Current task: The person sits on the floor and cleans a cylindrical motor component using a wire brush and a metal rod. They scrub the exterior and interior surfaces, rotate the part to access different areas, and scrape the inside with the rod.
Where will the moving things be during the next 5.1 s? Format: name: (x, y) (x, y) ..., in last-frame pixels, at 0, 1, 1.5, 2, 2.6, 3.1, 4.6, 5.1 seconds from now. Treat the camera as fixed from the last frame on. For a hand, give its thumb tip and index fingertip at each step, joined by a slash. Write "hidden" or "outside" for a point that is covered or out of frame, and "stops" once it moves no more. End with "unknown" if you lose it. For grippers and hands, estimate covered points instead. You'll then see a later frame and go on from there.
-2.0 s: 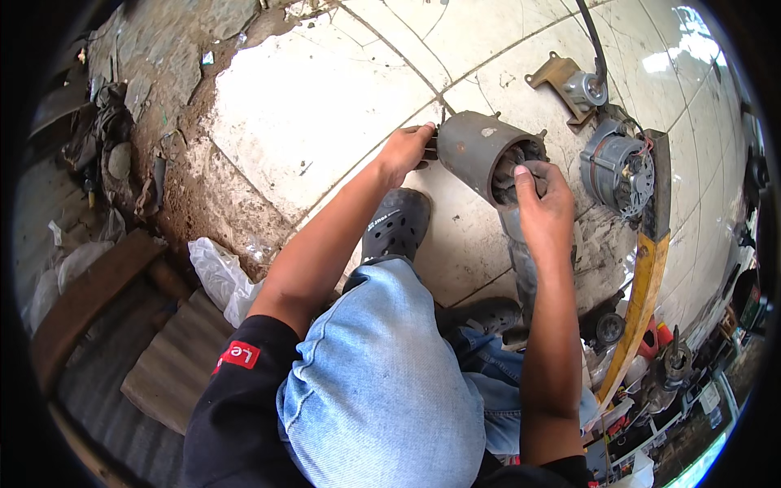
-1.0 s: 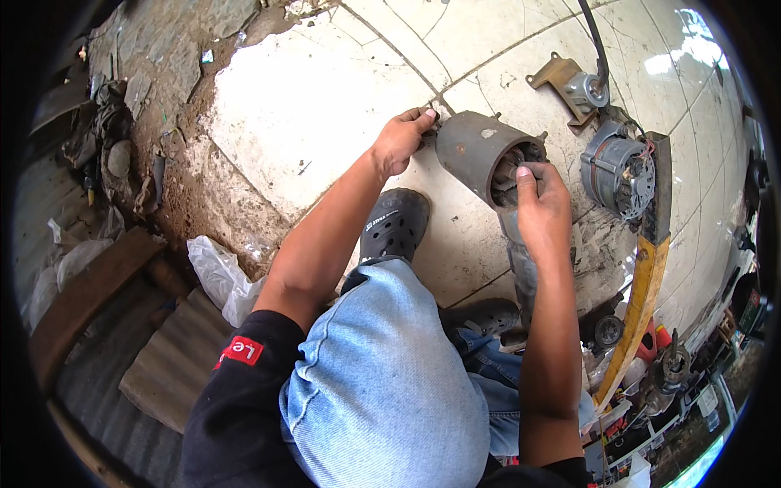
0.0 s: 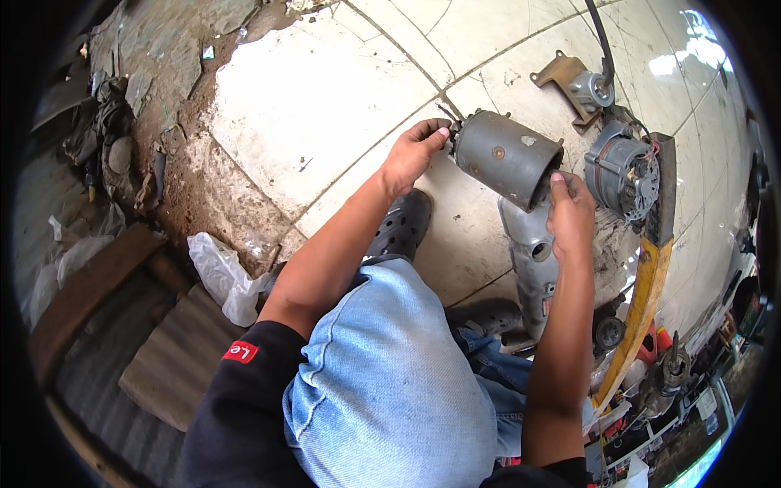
dark gray cylindrical motor: (503, 156) (497, 136) (494, 149) (491, 156) (493, 151) (494, 152) (491, 168) (482, 170)
left hand: (446, 128)/(450, 126) (440, 112)/(436, 105) (438, 133)/(434, 117) (443, 132)/(442, 117) (455, 131)/(443, 109) (458, 128)/(444, 110) (432, 128)/(432, 125) (443, 135)/(438, 133)
right hand: (555, 176)/(549, 177) (545, 153)/(546, 157) (539, 176)/(537, 164) (533, 179)/(544, 171) (535, 170)/(529, 175) (532, 175)/(528, 176) (529, 195)/(532, 192) (535, 160)/(539, 158)

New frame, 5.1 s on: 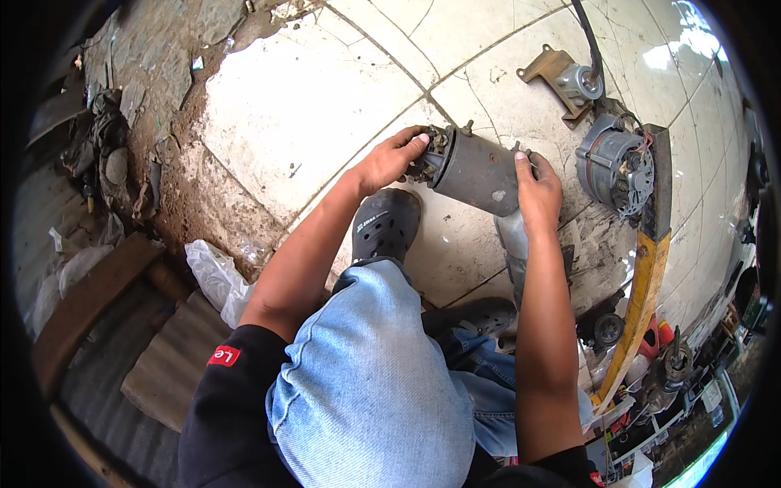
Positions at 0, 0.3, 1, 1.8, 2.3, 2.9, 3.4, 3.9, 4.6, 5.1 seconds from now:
dark gray cylindrical motor: (471, 170) (469, 176) (472, 149) (476, 143) (475, 143) (474, 142) (474, 144) (454, 168) (436, 108) (449, 112)
long-handled wire brush: hidden hidden hidden hidden hidden hidden hidden hidden (524, 338) (553, 325)
left hand: (429, 136)/(426, 134) (436, 149)/(427, 140) (436, 157)/(418, 117) (439, 147)/(422, 102) (434, 145)/(417, 104) (436, 146)/(419, 104) (437, 147)/(422, 102) (417, 166)/(397, 135) (401, 101)/(392, 86) (410, 102)/(403, 99)
right hand: (524, 157)/(530, 155) (522, 163)/(523, 165) (519, 163)/(521, 157) (519, 157)/(529, 148) (507, 168)/(511, 163) (518, 162)/(530, 152) (521, 161)/(529, 147) (594, 313)/(598, 298) (508, 344)/(511, 344) (520, 366)/(522, 364)

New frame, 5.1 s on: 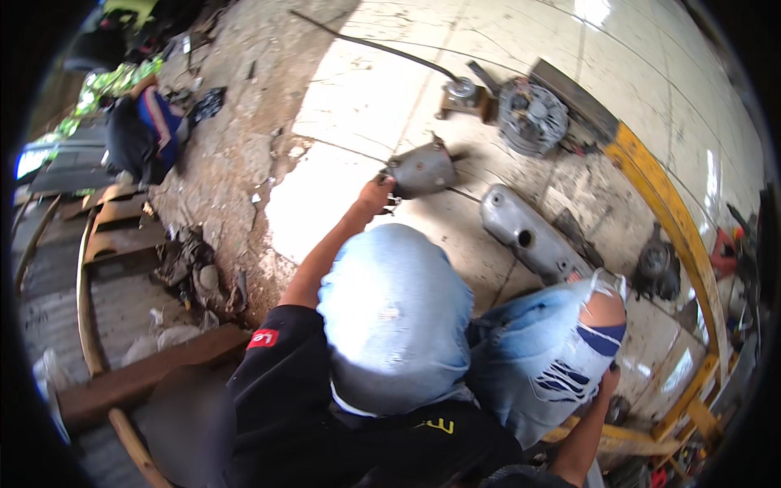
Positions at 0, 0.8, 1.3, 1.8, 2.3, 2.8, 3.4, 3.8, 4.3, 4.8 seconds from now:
dark gray cylindrical motor: (421, 172) (435, 173) (438, 171) (438, 169) (438, 165) (437, 162) stops
long-handled wire brush: (601, 295) (575, 143) (434, 167) (463, 154) (434, 179) (442, 172) (450, 172) (440, 174) (410, 148) (444, 162)
left hand: (391, 178)/(390, 179) (409, 176)/(404, 179) (424, 193)/(398, 167) (424, 189)/(400, 174) (423, 199)/(399, 171) (419, 196)/(398, 169) stops
right hand: (606, 364)/(609, 364) (576, 166)/(587, 139) (429, 200)/(452, 183) (461, 188)/(481, 171) (446, 210)/(460, 187) (454, 204)/(466, 182) (454, 205)/(469, 185) (451, 206)/(462, 185) (423, 182)/(435, 160) (447, 195)/(464, 178)

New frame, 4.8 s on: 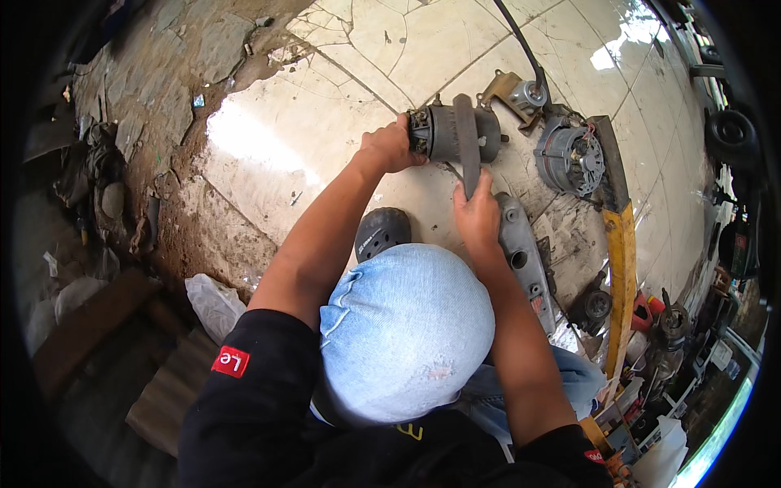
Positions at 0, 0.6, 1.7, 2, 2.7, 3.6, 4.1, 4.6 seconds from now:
dark gray cylindrical motor: (454, 134) (456, 136) (461, 152) (459, 156) (459, 153) (458, 163) stops
long-handled wire brush: (469, 146) (518, 149) (521, 154) (518, 183) (501, 153) (510, 162) (506, 178) (535, 213)
left hand: (423, 163)/(403, 122) (428, 169)/(401, 130) (443, 179)/(428, 120) (438, 180)/(433, 121) (440, 176)/(435, 117) (430, 187)/(440, 128) (425, 182)/(448, 128) (426, 182)/(448, 127)
right hand: (459, 184)/(481, 173) (503, 181)/(521, 174) (496, 178)/(508, 172) (498, 220)/(525, 200) (497, 192)/(518, 167) (510, 196)/(520, 170) (503, 216)/(518, 193) (524, 233)/(540, 215)

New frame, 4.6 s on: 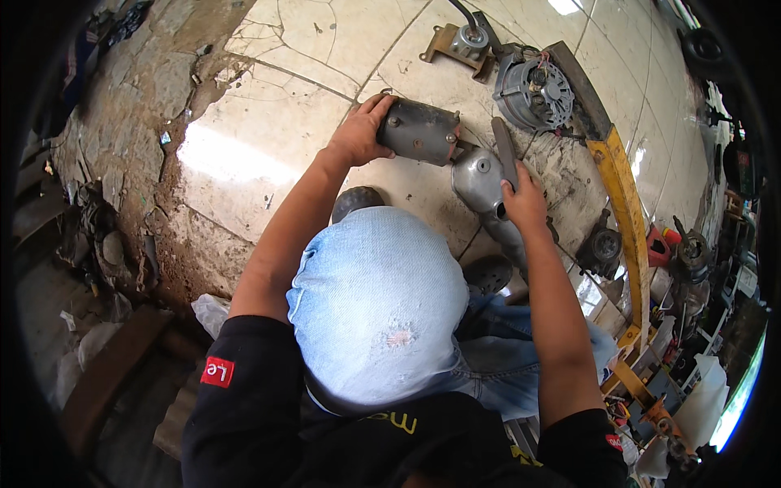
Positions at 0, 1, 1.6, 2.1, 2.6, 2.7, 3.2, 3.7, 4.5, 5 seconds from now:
dark gray cylindrical motor: (416, 131) (414, 133) (415, 131) (414, 130) (415, 134) (415, 134) (412, 145) (409, 153) stops
long-handled wire brush: (506, 159) (511, 157) (511, 157) (511, 157) (511, 157) (511, 157) (511, 157) (511, 157) (517, 164) (433, 150)
right hand: (505, 183)/(518, 161) (459, 144)/(462, 136) (464, 139)/(466, 135) (454, 139)/(462, 139) (456, 161)/(461, 155) (463, 155)/(468, 153) (443, 163)/(448, 162) (436, 187)/(442, 183) (510, 186)/(524, 163) (443, 186)/(459, 153)

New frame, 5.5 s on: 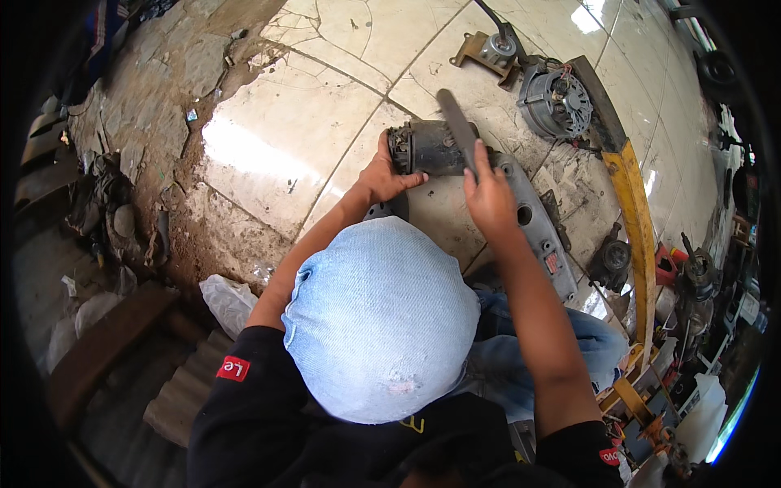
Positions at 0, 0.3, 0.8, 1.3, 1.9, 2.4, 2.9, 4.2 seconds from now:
dark gray cylindrical motor: (433, 148) (431, 149) (438, 150) (430, 149) (419, 134) (451, 129) (473, 154) (486, 168)
long-handled wire brush: (464, 135) (429, 132) (553, 176) (565, 209) (567, 207) (577, 204) (620, 201) (557, 148)
left hand: (425, 179)/(384, 131) (422, 179)/(383, 133) (409, 144)/(397, 145) (416, 142)/(403, 146) (412, 133)/(381, 109) (449, 137)/(424, 85) (465, 179)/(470, 125) (476, 201)/(463, 134)
right hand: (475, 168)/(490, 140) (463, 153)/(473, 124) (561, 204)/(570, 185) (569, 240)/(578, 225) (568, 238)/(576, 223) (570, 236)/(577, 218) (587, 211)/(592, 194) (518, 173)/(525, 164)

